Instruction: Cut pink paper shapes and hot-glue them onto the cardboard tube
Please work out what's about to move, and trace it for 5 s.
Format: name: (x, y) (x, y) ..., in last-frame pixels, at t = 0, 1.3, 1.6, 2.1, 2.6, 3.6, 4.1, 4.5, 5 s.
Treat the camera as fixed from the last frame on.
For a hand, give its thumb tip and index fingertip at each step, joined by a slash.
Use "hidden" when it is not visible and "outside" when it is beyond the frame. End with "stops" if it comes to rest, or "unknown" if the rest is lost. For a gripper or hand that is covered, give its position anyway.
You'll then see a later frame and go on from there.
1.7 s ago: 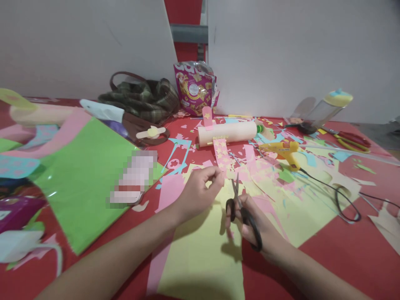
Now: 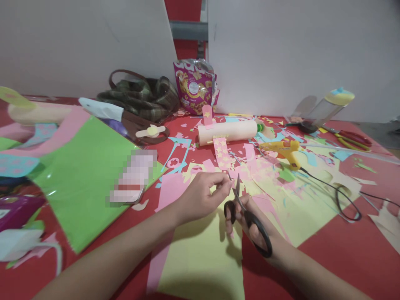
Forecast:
black-handled scissors: (241, 208) (239, 209) (239, 208) (239, 208) (238, 210) (237, 209) (238, 207) (259, 188) (255, 192)
small pink paper star: (232, 182) (230, 181) (230, 181) (232, 185) (231, 189) (232, 189) (233, 192) (240, 199) (238, 204)
left hand: (230, 184)/(222, 197) (229, 185)/(220, 197) (230, 184)/(221, 197) (230, 186)/(226, 201) (234, 188)/(229, 207) (233, 189)/(228, 207) (233, 191)/(227, 208) (239, 196)/(233, 210) (237, 204)/(235, 218)
right hand: (255, 228)/(239, 218) (250, 226)/(243, 220) (250, 224)/(243, 219) (249, 222)/(241, 219) (242, 220)/(238, 221) (240, 221)/(239, 224) (240, 217)/(241, 220) (245, 199)/(256, 196) (240, 203)/(253, 197)

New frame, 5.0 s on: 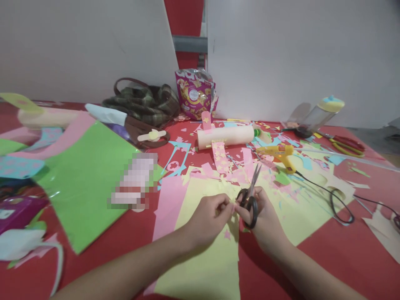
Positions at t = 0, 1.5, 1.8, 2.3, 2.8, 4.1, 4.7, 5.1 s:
black-handled scissors: (250, 194) (245, 200) (245, 199) (247, 197) (249, 196) (243, 201) (240, 202) (237, 203)
small pink paper star: (234, 206) (230, 214) (230, 213) (232, 211) (233, 209) (227, 214) stops
small yellow paper piece: hidden hidden hidden (209, 197) (208, 200) (224, 205) (224, 208) (226, 210)
left hand: (233, 205)/(231, 219) (211, 202)/(212, 190) (210, 203)/(209, 197) (212, 204)/(215, 195) (205, 191)/(206, 189) (220, 209)/(220, 205) (226, 213)/(220, 205) (231, 215)/(224, 204)
right hand: (236, 204)/(249, 199) (231, 212)/(245, 205) (231, 212)/(246, 205) (234, 208)/(250, 202) (236, 208)/(251, 201) (230, 215)/(245, 204) (230, 213)/(243, 203) (232, 215)/(241, 205)

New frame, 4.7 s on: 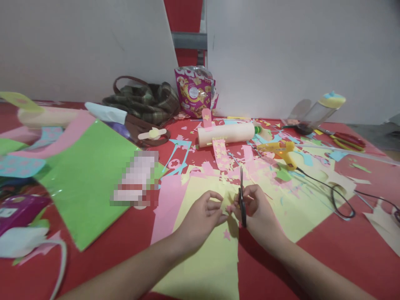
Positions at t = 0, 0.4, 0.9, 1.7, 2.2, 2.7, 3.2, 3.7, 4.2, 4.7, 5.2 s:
black-handled scissors: (242, 197) (239, 199) (236, 202) (237, 200) (238, 199) (236, 202) (238, 201) (229, 215) stops
small pink paper star: (229, 209) (227, 211) (228, 212) (228, 211) (227, 211) (226, 215) (206, 186) (206, 186) (211, 191) stops
small yellow paper piece: (226, 204) (228, 206) (229, 208) (231, 208) (231, 207) (230, 211) (211, 182) (212, 180) (217, 185) stops
left hand: (228, 209)/(222, 202) (233, 211)/(226, 200) (234, 212)/(226, 197) (228, 211)/(226, 203) (226, 210)/(229, 212) (227, 215)/(221, 231) (208, 184)/(203, 197) (207, 186)/(204, 198) (213, 191)/(209, 203) (212, 191)/(207, 204) (212, 189)/(205, 201)

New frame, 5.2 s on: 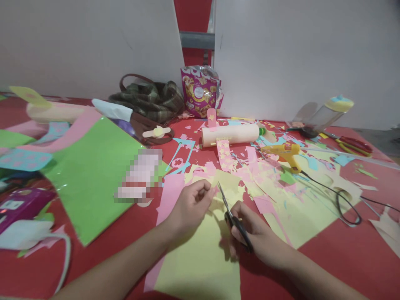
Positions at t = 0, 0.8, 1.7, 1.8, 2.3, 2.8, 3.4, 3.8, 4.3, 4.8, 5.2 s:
black-handled scissors: (231, 216) (231, 217) (231, 222) (231, 222) (232, 224) (234, 215) (244, 203) stops
small pink paper star: (214, 190) (216, 193) (210, 206) (209, 206) (208, 210) (210, 206) (231, 213) (231, 215) stops
small yellow paper piece: (222, 184) (223, 188) (212, 203) (211, 203) (210, 208) (210, 204) (231, 211) (231, 214) stops
left hand: (217, 189)/(209, 202) (219, 194)/(208, 205) (214, 208)/(202, 214) (213, 208)/(201, 213) (211, 213)/(199, 216) (213, 207)/(200, 212) (231, 210)/(226, 225) (232, 215)/(222, 229) (227, 212)/(221, 226) (226, 212)/(221, 226) (228, 213)/(219, 229)
right hand: (231, 225)/(238, 225) (231, 228)/(236, 227) (231, 234)/(237, 226) (231, 235)/(238, 227) (233, 236)/(240, 229) (232, 226)/(245, 219) (230, 217)/(248, 207) (232, 215)/(249, 206) (234, 210)/(250, 204) (234, 213)/(250, 205) (231, 218)/(248, 206)

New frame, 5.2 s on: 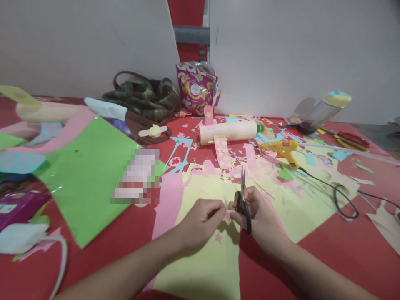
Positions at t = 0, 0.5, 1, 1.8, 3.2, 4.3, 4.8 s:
black-handled scissors: (242, 201) (241, 200) (239, 207) stops
small pink paper star: (227, 214) (217, 195) (225, 178) stops
small yellow paper piece: (227, 212) (218, 194) (226, 178) stops
left hand: (226, 211)/(217, 227) (218, 193)/(211, 205) (224, 179)/(213, 191) (225, 182)/(216, 194) stops
right hand: (229, 216)/(246, 203) (236, 212)/(244, 205) (251, 226)/(240, 215) (253, 227)/(241, 217) (244, 221)/(240, 217) (243, 221)/(241, 216) (245, 217)/(241, 215)

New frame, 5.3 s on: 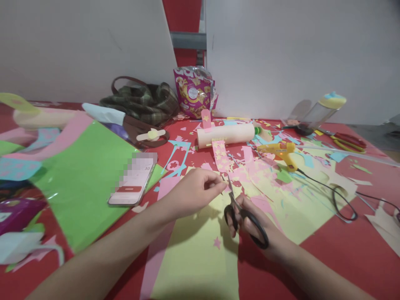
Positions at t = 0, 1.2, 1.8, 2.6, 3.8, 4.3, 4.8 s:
black-handled scissors: (238, 208) (240, 209) (239, 210) (236, 209) (255, 197) (257, 195) (239, 207)
small pink paper star: (226, 184) (232, 190) (232, 193) (231, 192) (238, 206) (240, 204) (224, 173)
small yellow paper piece: (227, 183) (232, 189) (232, 192) (232, 191) (238, 206) (240, 202) (225, 172)
left hand: (227, 185)/(220, 198) (235, 189)/(227, 205) (235, 189)/(228, 206) (233, 190)/(224, 205) (235, 203)/(232, 215) (238, 203)/(230, 217) (226, 178)/(217, 190)
right hand: (246, 220)/(240, 218) (243, 218)/(237, 217) (241, 220)/(237, 222) (238, 217)/(238, 221) (238, 209)/(250, 199) (239, 205)/(253, 200) (244, 222)/(241, 212)

